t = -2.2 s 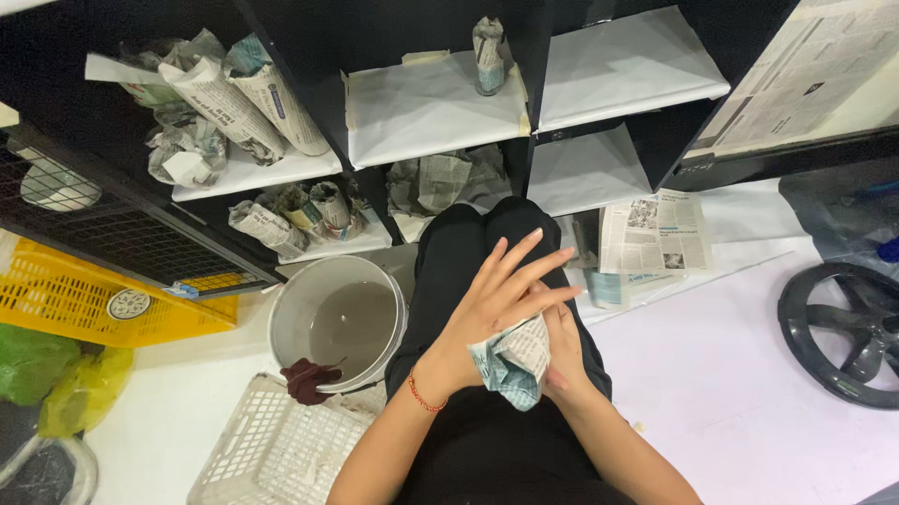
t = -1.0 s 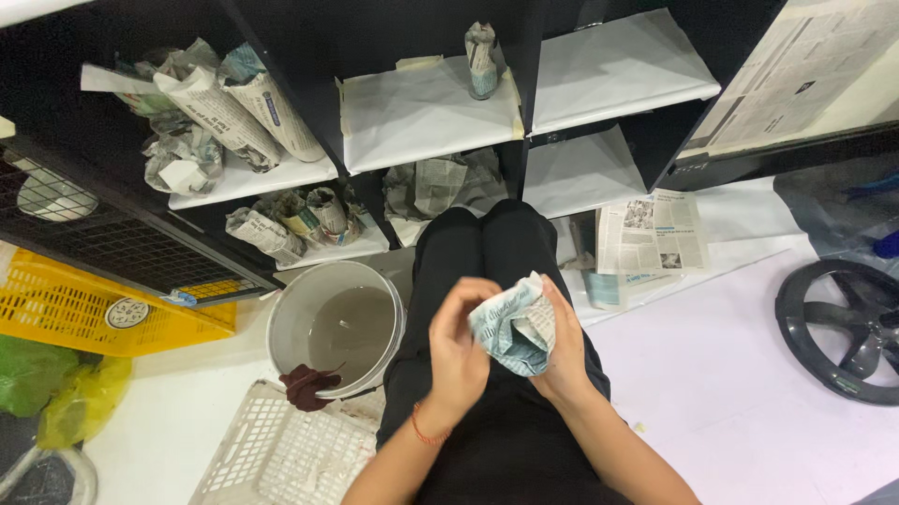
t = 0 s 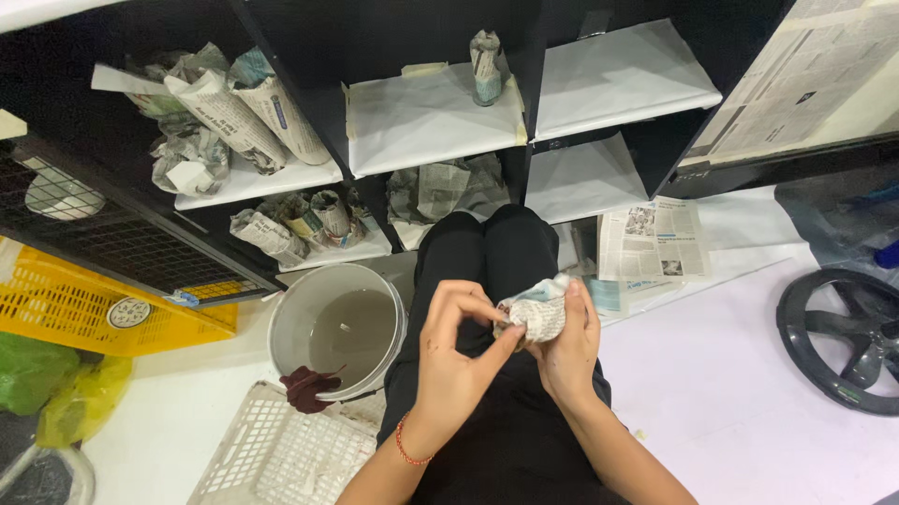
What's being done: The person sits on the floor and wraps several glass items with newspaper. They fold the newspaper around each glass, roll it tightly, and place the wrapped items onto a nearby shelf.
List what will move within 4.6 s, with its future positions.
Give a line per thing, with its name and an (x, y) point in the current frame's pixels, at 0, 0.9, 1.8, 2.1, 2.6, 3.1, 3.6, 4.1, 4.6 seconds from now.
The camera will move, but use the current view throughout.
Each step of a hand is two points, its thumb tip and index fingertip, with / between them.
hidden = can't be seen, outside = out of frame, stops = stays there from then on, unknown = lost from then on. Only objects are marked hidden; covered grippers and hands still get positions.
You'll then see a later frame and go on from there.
small newspaper-wrapped glass with brown patch: (534, 314) (518, 305) (507, 280) (501, 243) (449, 117) (445, 87) (432, 96) (366, 214) (351, 145)
small newspaper-wrapped glass with blue base: (486, 67) (486, 67) (486, 67) (486, 67) (486, 67) (486, 67) (467, 62) (373, 191) (365, 119)
left hand: (517, 327)/(499, 317) (503, 318)/(507, 279) (497, 277)/(501, 258) (485, 257)/(494, 217) (465, 129)/(453, 114) (459, 97)/(436, 84) (446, 107)/(423, 92) (388, 216)/(367, 202) (371, 158)/(351, 141)
right hand: (575, 287)/(545, 290) (538, 278)/(513, 291) (533, 255)/(512, 264) (519, 236)/(500, 242) (493, 174)/(480, 167) (498, 135)/(503, 111) (473, 79)/(487, 57) (396, 201)/(398, 180) (386, 139)/(386, 120)

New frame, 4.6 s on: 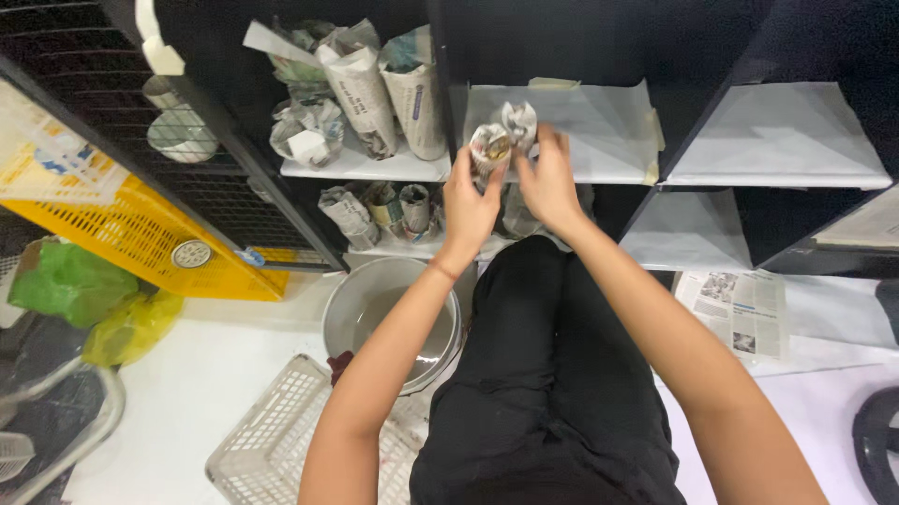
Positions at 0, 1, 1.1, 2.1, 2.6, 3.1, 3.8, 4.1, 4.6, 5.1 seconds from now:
small newspaper-wrapped glass with brown patch: (489, 149) (500, 98) (511, 114) hidden hidden hidden (561, 222) stops
small newspaper-wrapped glass with blue base: (518, 128) (532, 86) (543, 100) (567, 193) (576, 225) (583, 221) stops
newspaper sheet with blue panel: (413, 95) (413, 95) (413, 95) (413, 95) (413, 95) (413, 95) (413, 95) (413, 95) (413, 95) (391, 91)
left hand: (502, 166)/(484, 145) (511, 116)/(487, 97) (519, 138)/(497, 118) (564, 234)/(568, 222) (527, 252)/(519, 236) (499, 233)/(496, 230) (497, 234)/(501, 231) (485, 243)/(487, 234) (326, 166)/(316, 142) (346, 164)/(306, 120)
right hand: (518, 150)/(524, 131) (522, 108)/(529, 90) (537, 121)/(546, 104) (591, 232)/(594, 214) (577, 226)/(580, 204) (517, 223)/(518, 224) (508, 217)/(507, 212) (487, 233)/(484, 210) (371, 183)/(353, 152) (379, 104)/(382, 64)

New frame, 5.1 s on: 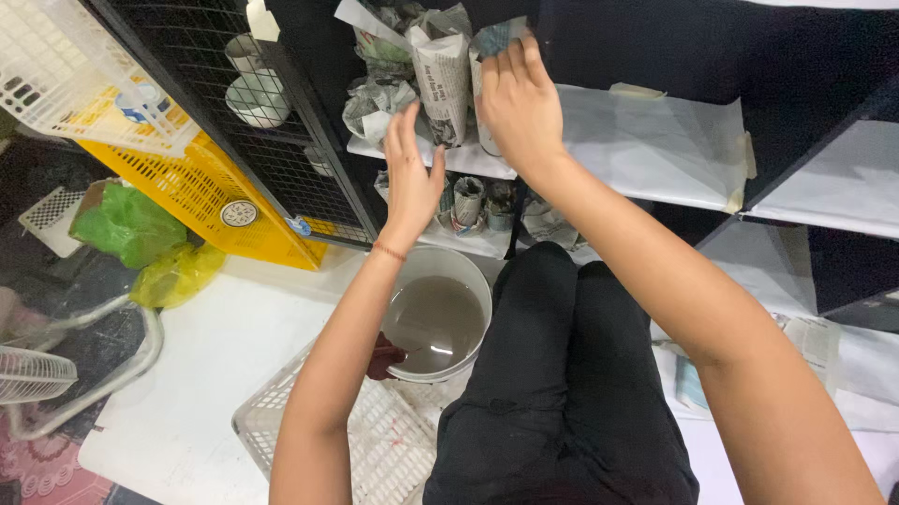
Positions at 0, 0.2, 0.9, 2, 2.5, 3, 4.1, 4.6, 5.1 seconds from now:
newspaper sheet with blue panel: (494, 84) (497, 85) (495, 102) (562, 328) (604, 383) (618, 420) (539, 300) (698, 306) (799, 271)
tall clear glass: hidden hidden hidden hidden hidden hidden (788, 274) outside outside
left hand: (439, 152)/(412, 102) (452, 122)/(425, 51) (452, 106)/(431, 48) (584, 400)/(585, 346) (565, 428)/(628, 396) (557, 431)/(621, 429) (561, 336)/(577, 330) (707, 325)/(700, 322) (822, 286)/(812, 294)
right hand: (486, 96)/(501, 57) (485, 105)/(498, 73) (478, 150)/(483, 143) (646, 360)/(674, 310) (702, 365)/(709, 345) (718, 364)/(728, 361) (704, 289)/(862, 231) outside (833, 139)/outside

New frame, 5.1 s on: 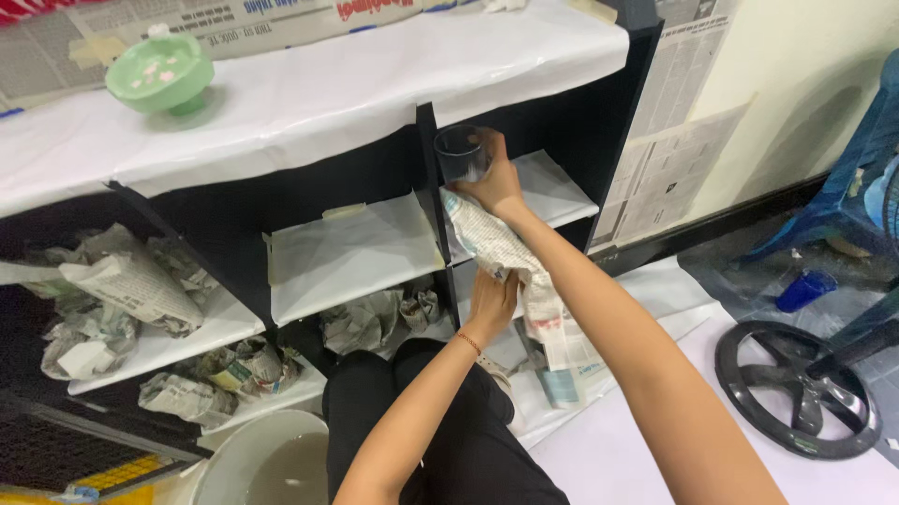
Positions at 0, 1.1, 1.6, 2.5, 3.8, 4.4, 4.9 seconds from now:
newspaper sheet with blue panel: (513, 267) (519, 199) (549, 194) (445, 373) (440, 425) (442, 419) (412, 430)
left hand: (515, 276)/(518, 282) (507, 228)/(509, 213) (511, 216)/(513, 181) (436, 421)/(384, 364) (353, 401)/(392, 378) (417, 423)/(400, 387) (411, 464)/(395, 408)
right hand: (450, 186)/(482, 131) (478, 180)/(487, 153) (560, 190)/(553, 163) (500, 360)/(524, 317) (521, 408)/(502, 421) (530, 406)/(490, 366) (439, 455)/(447, 369)

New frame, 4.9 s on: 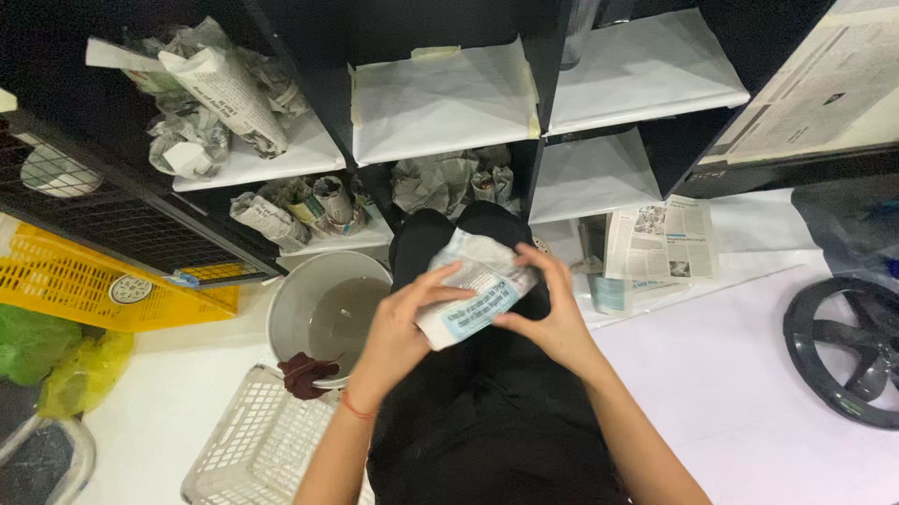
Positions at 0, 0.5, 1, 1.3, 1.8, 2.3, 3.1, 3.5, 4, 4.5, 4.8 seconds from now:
newspaper sheet with blue panel: (475, 289) (479, 268) (494, 319) (489, 301) (460, 241) (466, 259) stops
newspaper sheet with red headline: (229, 98) (229, 98) (229, 98) (229, 98) (229, 98) (229, 98) (209, 74) (194, 105) (295, 226) (389, 261) (377, 281)
left hand: (467, 319)/(464, 263) (458, 274)/(404, 162) (445, 291)/(439, 301) (430, 287)/(433, 295) (459, 251)/(456, 235) (401, 222)/(399, 202) (236, 109)/(195, 82) (236, 132)/(206, 132) (299, 270)/(233, 237) (382, 288)/(408, 241) (410, 277)/(432, 256)
right hand: (491, 321)/(519, 243) (502, 283)/(496, 268) (544, 290)/(543, 305) (512, 285)/(514, 260) (466, 233)/(469, 197) (435, 230)/(443, 200) (258, 159)/(223, 106) (250, 163)/(205, 91) (320, 281)/(315, 205) (391, 318)/(428, 247) (435, 302)/(408, 292)

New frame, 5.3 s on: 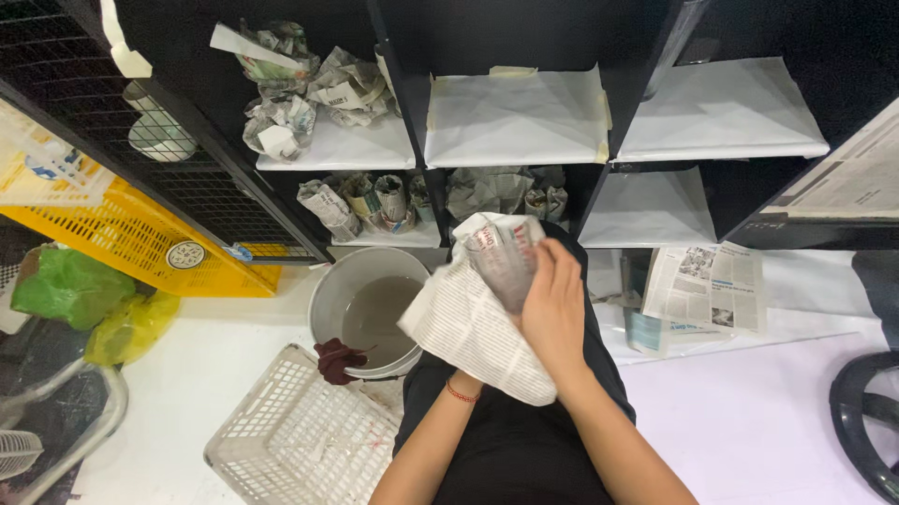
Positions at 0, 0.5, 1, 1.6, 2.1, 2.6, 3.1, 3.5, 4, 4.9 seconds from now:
newspaper sheet with red headline: (475, 320) (454, 276) (543, 338) (649, 207) (656, 191) (670, 188) (666, 186) (627, 227) (592, 298) (522, 304)
tall clear ribbed glass: (506, 267) (594, 272) (655, 245) (757, 49) (726, 45) (728, 39) (728, 35) (729, 45) stops
left hand: (516, 304)/(515, 275) (450, 271)/(437, 242) (557, 312)/(581, 296) (657, 154)/(704, 81) (682, 145)/(687, 90) (706, 145)/(697, 86) (704, 141)/(701, 126) (682, 212)/(687, 182) (594, 299)/(580, 289) (524, 253)/(507, 255)
right hand: (495, 293)/(533, 247) (593, 270)/(606, 220) (679, 234)/(666, 170) (718, 58)/outside (687, 58)/(784, 8) (688, 83)/(735, 61) (689, 80)/(741, 65) (709, 225)/(783, 177) (665, 274)/(662, 265) (600, 283)/(606, 250)

